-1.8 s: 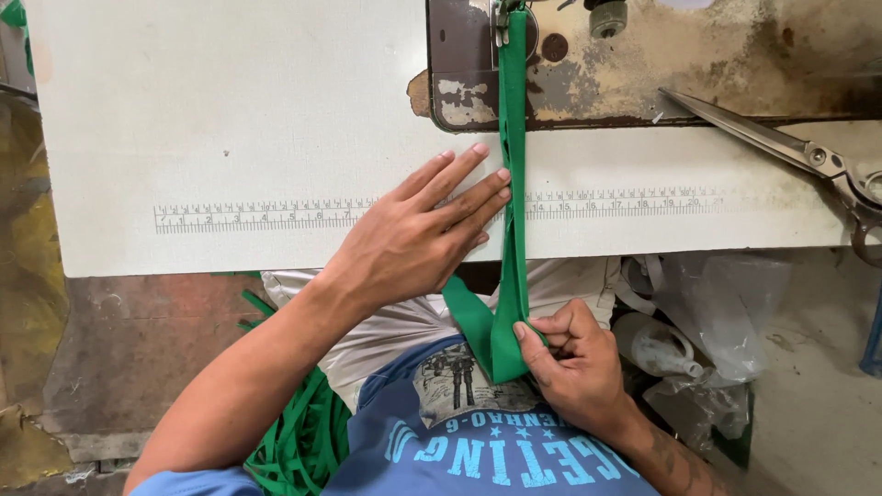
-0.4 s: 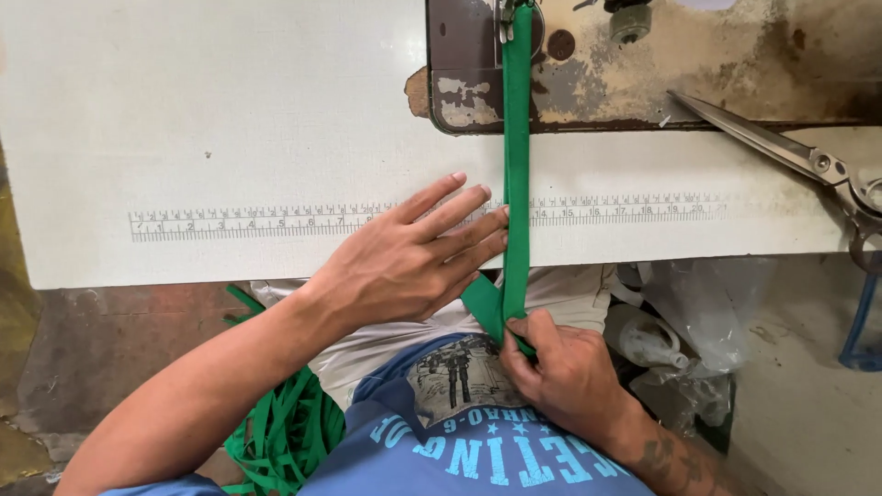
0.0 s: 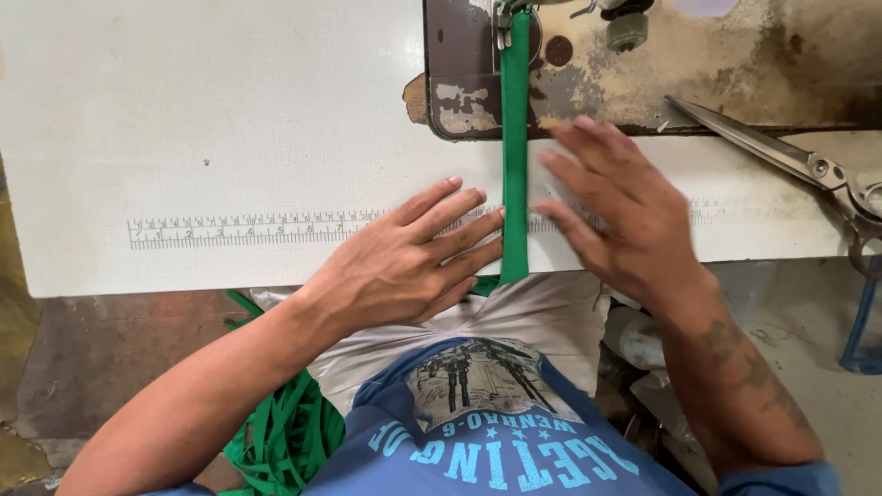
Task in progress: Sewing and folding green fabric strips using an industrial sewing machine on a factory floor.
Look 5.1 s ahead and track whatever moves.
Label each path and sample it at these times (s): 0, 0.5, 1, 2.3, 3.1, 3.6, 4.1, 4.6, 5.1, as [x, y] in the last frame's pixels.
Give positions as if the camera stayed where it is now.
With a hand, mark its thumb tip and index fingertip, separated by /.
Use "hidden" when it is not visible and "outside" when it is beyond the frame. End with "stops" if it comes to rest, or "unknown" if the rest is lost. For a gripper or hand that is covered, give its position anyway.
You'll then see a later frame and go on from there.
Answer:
long green fabric strip: [514, 207] [515, 190] [515, 177] [522, 101] [519, 237] [514, 232] [513, 234] [518, 233] [517, 227]
left hand: [482, 281]/[507, 244] [480, 286]/[506, 245] [485, 256]/[511, 197] [495, 161]/[515, 92] [482, 270]/[493, 221] [496, 284]/[518, 242] [479, 311]/[512, 271] [487, 298]/[514, 262] [477, 283]/[498, 265]
right hand: [540, 208]/[549, 162] [514, 205]/[510, 154] [509, 234]/[509, 174] [469, 274]/[508, 248] [542, 370]/[558, 394] [524, 374]/[553, 399] [519, 381]/[534, 391] [523, 381]/[535, 387] [508, 382]/[519, 370]

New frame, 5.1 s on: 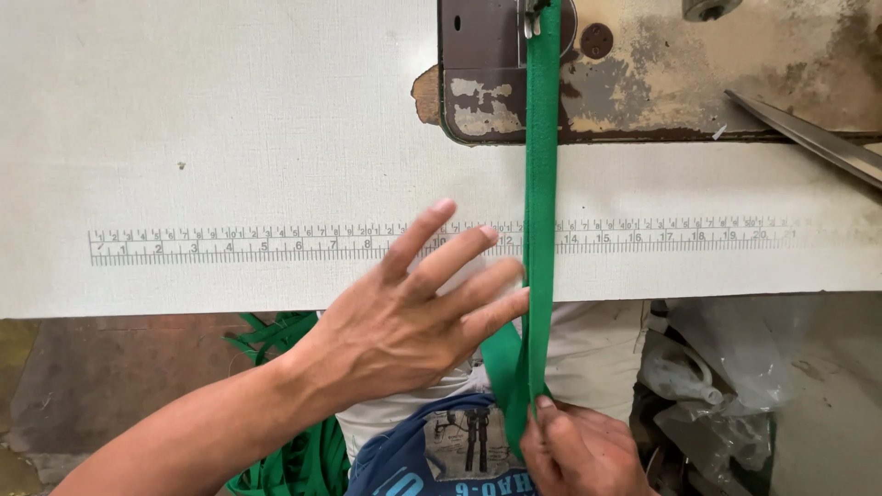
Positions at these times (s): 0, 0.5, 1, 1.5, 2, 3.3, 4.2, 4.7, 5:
long green fabric strip: [540, 248] [541, 210] [541, 179] [544, 182] [546, 176] [546, 131] [547, 66] [553, 119] [540, 231]
left hand: [496, 313]/[522, 294] [484, 335]/[531, 297] [494, 337]/[521, 303] [490, 237]/[529, 204] [512, 262]/[534, 208] [515, 255]/[542, 163] [531, 155]/[549, 93] [529, 150]/[543, 85] [471, 294]/[482, 274]
right hand: [526, 423]/[540, 410] [584, 272]/[589, 247] [541, 245]/[520, 192] [534, 264]/[563, 166] [556, 226]/[554, 161] [535, 233]/[535, 146] unknown

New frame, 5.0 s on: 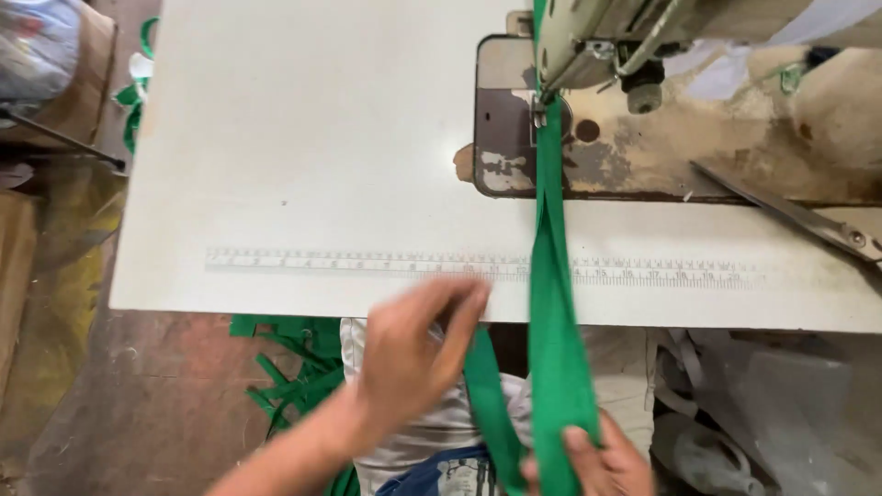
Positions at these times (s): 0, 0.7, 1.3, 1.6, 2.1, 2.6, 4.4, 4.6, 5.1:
long green fabric strip: [551, 269] [553, 293] [553, 284] [552, 284] [560, 266] [555, 237] [568, 200] [559, 275] [557, 314]
left hand: [496, 298]/[504, 283] [548, 354]/[552, 356] [546, 360]/[547, 365] [540, 363]/[547, 362] [564, 366]/[558, 385] [536, 253]/[563, 200] [494, 341]/[503, 335] [520, 367]/[548, 363] [566, 381]/[551, 393]
right hand: [553, 406]/[541, 402] [572, 433]/[584, 445] [541, 458]/[549, 431] [537, 441]/[549, 456] [562, 284]/[555, 263] [553, 302]/[541, 282] [531, 317]/[549, 310] [575, 430]/[563, 429] [568, 466]/[584, 480]

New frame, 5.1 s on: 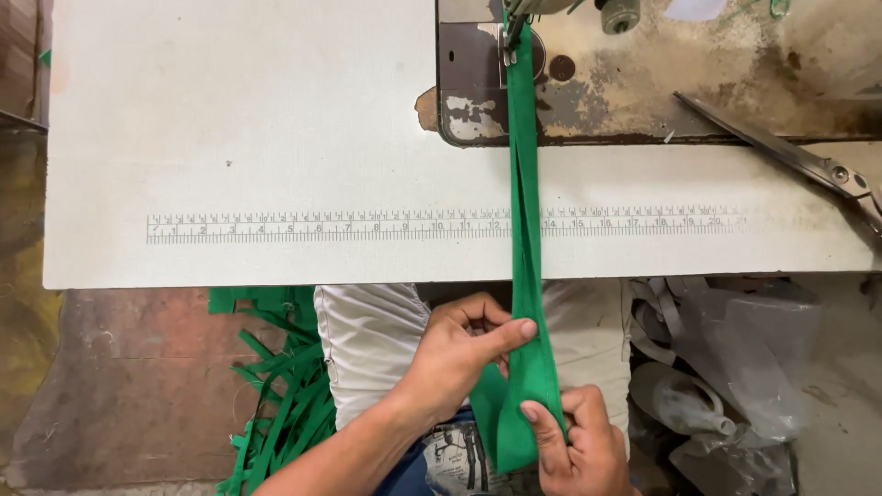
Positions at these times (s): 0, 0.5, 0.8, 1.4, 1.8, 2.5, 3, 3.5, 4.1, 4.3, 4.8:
long green fabric strip: [526, 262] [524, 248] [527, 252] [517, 244] [527, 218] [522, 178] [522, 182] [519, 153] [520, 116] [510, 115] [524, 175]
left hand: [533, 326]/[518, 339] [517, 328]/[523, 341] [518, 329]/[520, 344] [512, 331]/[502, 353] [530, 326]/[504, 357] [492, 188]/[524, 139] [498, 226]/[530, 169] [493, 212]/[525, 156] [500, 158]/[517, 101] [504, 168]/[523, 116] [446, 248]/[454, 220]
right hand: [538, 410]/[554, 423] [524, 435]/[539, 400] [529, 439]/[542, 404] [518, 417]/[519, 402] [499, 245]/[500, 216] [517, 253]/[501, 231] [510, 256]/[506, 233] [506, 243]/[497, 216] [515, 180]/[498, 151] [512, 283]/[498, 229] [521, 350]/[527, 312]

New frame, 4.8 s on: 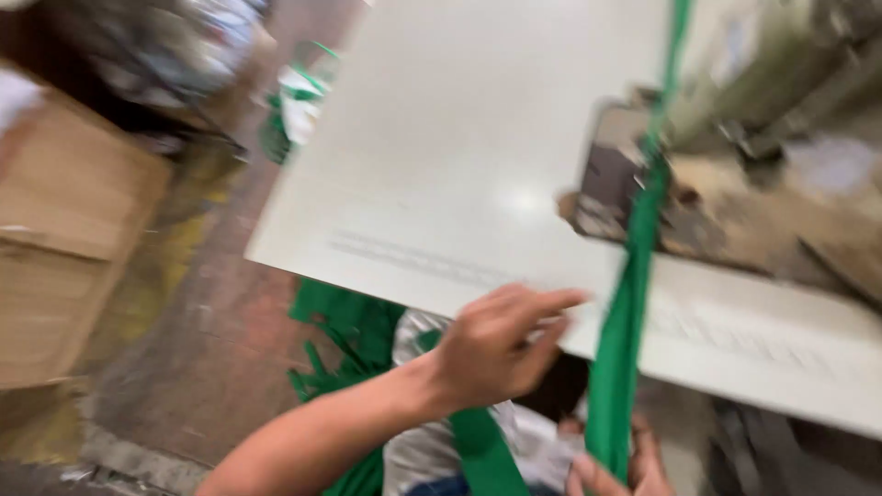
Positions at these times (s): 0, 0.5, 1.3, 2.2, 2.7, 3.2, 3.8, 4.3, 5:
long green fabric strip: [631, 282] [619, 376] [620, 360] [638, 335] [634, 318] [636, 295] [640, 246] [644, 250] [613, 349]
left hand: [573, 325]/[588, 304] [591, 398]/[614, 420] [606, 405]/[601, 417] [620, 402]/[600, 425] [616, 304]/[615, 292] [613, 307]/[637, 264] [612, 273]/[637, 235] [615, 261]/[640, 224] [593, 365]/[619, 316]
right hand: [594, 449]/[606, 413] outside outside [679, 411]/[687, 395] [615, 333]/[608, 309] [622, 332]/[609, 313] [625, 297]/[612, 275] [659, 303]/[626, 264] [594, 466]/outside

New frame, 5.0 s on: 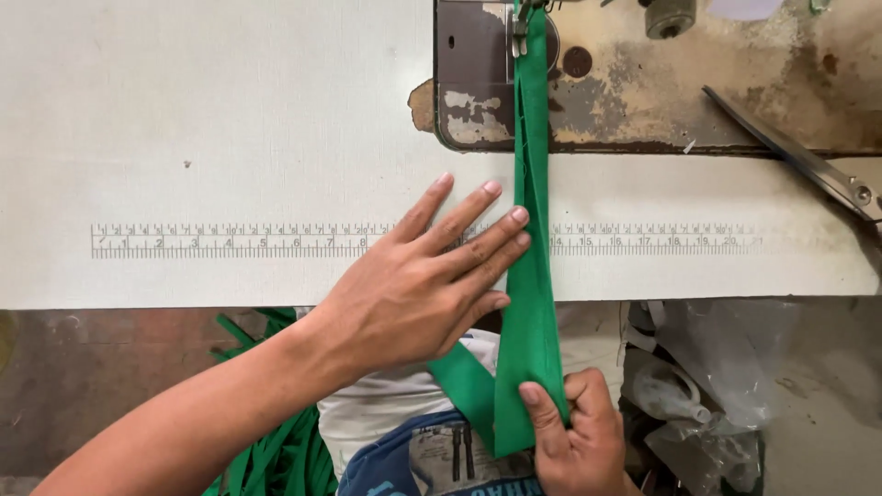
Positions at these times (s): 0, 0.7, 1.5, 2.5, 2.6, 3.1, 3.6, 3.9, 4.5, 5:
long green fabric strip: [531, 269] [539, 221] [536, 172] [533, 144] [531, 145] [532, 268] [551, 313] [530, 289] [538, 300] [547, 290]
left hand: [510, 307]/[530, 238] [513, 311]/[528, 260] [510, 317]/[510, 276] [517, 182]/[523, 111] [515, 179]/[524, 111] [507, 207]/[505, 135] [489, 256]/[502, 201] [487, 271]/[495, 229] [491, 279]/[528, 230] [511, 307]/[547, 252]
right hand: [531, 389]/[556, 413] [584, 212]/[590, 165] [536, 187]/[525, 132] [543, 155]/[525, 90] [569, 206]/[572, 151] [535, 355]/[546, 338] [551, 388]/[522, 431] [533, 395]/[528, 376] [534, 404]/[486, 407] [570, 403]/[557, 377]

